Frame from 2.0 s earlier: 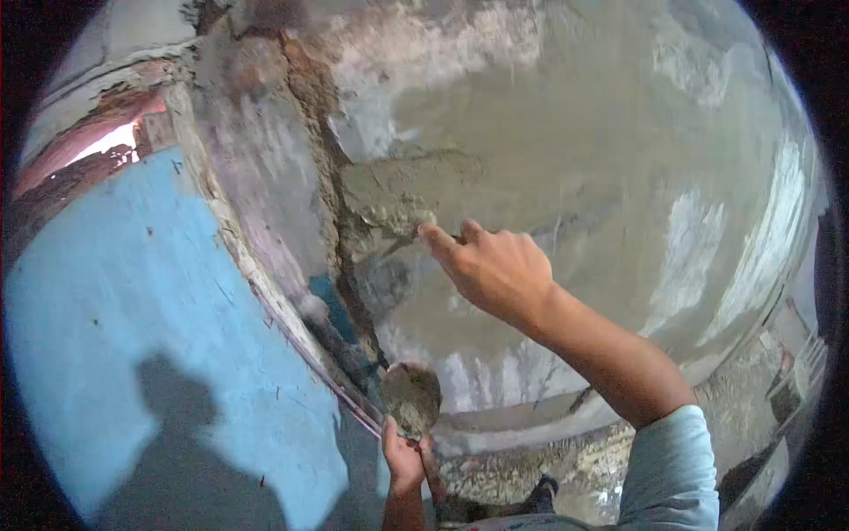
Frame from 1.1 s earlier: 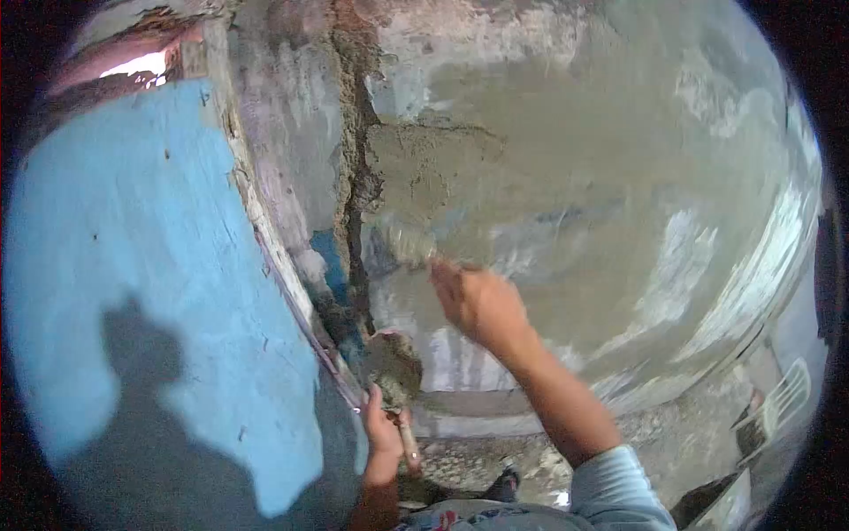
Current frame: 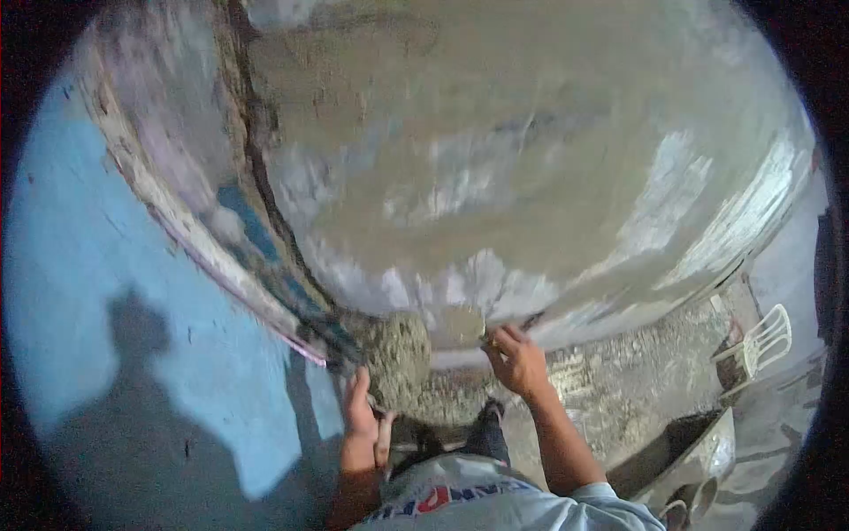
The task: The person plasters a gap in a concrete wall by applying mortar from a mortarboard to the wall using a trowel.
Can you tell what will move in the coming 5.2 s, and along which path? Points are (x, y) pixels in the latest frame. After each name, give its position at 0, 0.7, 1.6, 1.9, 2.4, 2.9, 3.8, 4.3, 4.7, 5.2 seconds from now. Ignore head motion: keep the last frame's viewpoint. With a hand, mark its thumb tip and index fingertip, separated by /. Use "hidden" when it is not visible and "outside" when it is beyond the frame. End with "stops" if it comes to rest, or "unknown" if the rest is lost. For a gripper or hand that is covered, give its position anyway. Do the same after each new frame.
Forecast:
pointed metal trowel: (463, 327) (433, 318) (378, 165) (378, 39) (356, 74) (462, 70) (399, 35) (312, 78) (402, 122) (493, 54)
round mortarboard with mortar: (397, 358) (393, 344) (353, 338) (360, 336) (353, 333) (331, 345) (326, 347) (325, 350) (323, 346) (313, 341)
wooden-handled finishing trowel: (383, 441) (385, 433) (378, 427) (382, 425) (370, 426) (346, 444) (339, 443) (339, 448) (335, 436) (332, 433)
left hand: (357, 369)/(372, 364) (358, 360)/(370, 348) (328, 358)/(337, 347) (334, 353)/(337, 343) (326, 351)/(340, 335) (297, 363)/(315, 356) (286, 365)/(316, 355) (288, 368)/(315, 355) (292, 363)/(309, 348) (284, 362)/(293, 346)
right hand: (488, 346)/(487, 331) (461, 342)/(460, 324) (433, 232)/(439, 219) (453, 73)/(473, 89) (375, 132)/(401, 141) (478, 129)/(470, 144) (439, 92)/(408, 120) (342, 123)/(359, 135) (416, 186)/(418, 198) (504, 98)/(480, 123)

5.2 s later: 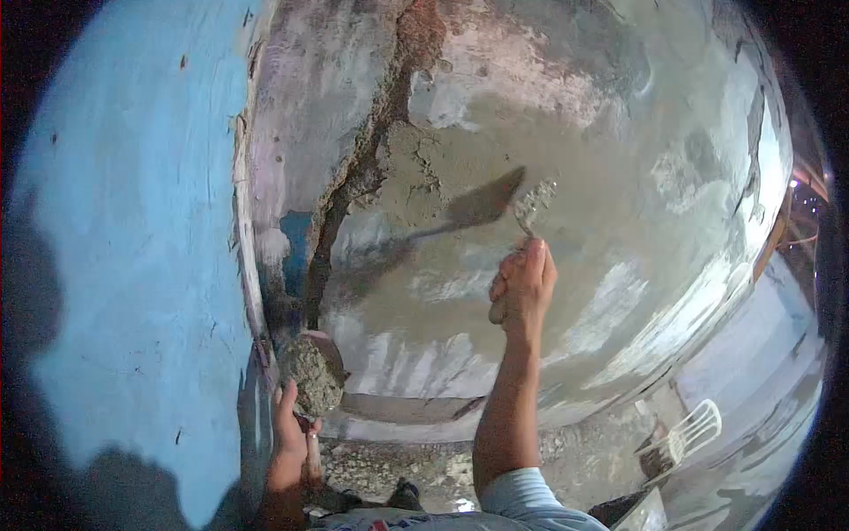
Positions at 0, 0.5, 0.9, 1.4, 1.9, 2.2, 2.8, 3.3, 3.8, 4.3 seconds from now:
pointed metal trowel: (533, 207) (503, 171) (387, 302) (392, 378) (386, 419) (369, 413) (388, 313) (432, 206) (420, 185) (453, 173)
round mortarboard with mortar: (313, 373) (327, 380) (324, 384) (325, 383) (318, 381) (322, 383) (324, 386) (325, 386) (322, 385) (315, 385)
left hand: (290, 383)/(285, 374) (301, 386)/(315, 386) (294, 391)/(297, 383) (295, 391)/(304, 385) (294, 390)/(300, 385) (302, 393)/(299, 385) (293, 392)/(310, 394) (300, 393)/(311, 398) (296, 389)/(314, 388) (288, 395)/(302, 393)
right hand: (532, 235)/(511, 244) (495, 208)/(474, 227) (411, 337)/(407, 346) (408, 399)/(411, 389) (410, 431)/(413, 424) (393, 426)/(399, 422) (406, 350)/(414, 340) (447, 250)/(432, 263) (420, 217)/(417, 236) (454, 219)/(443, 232)

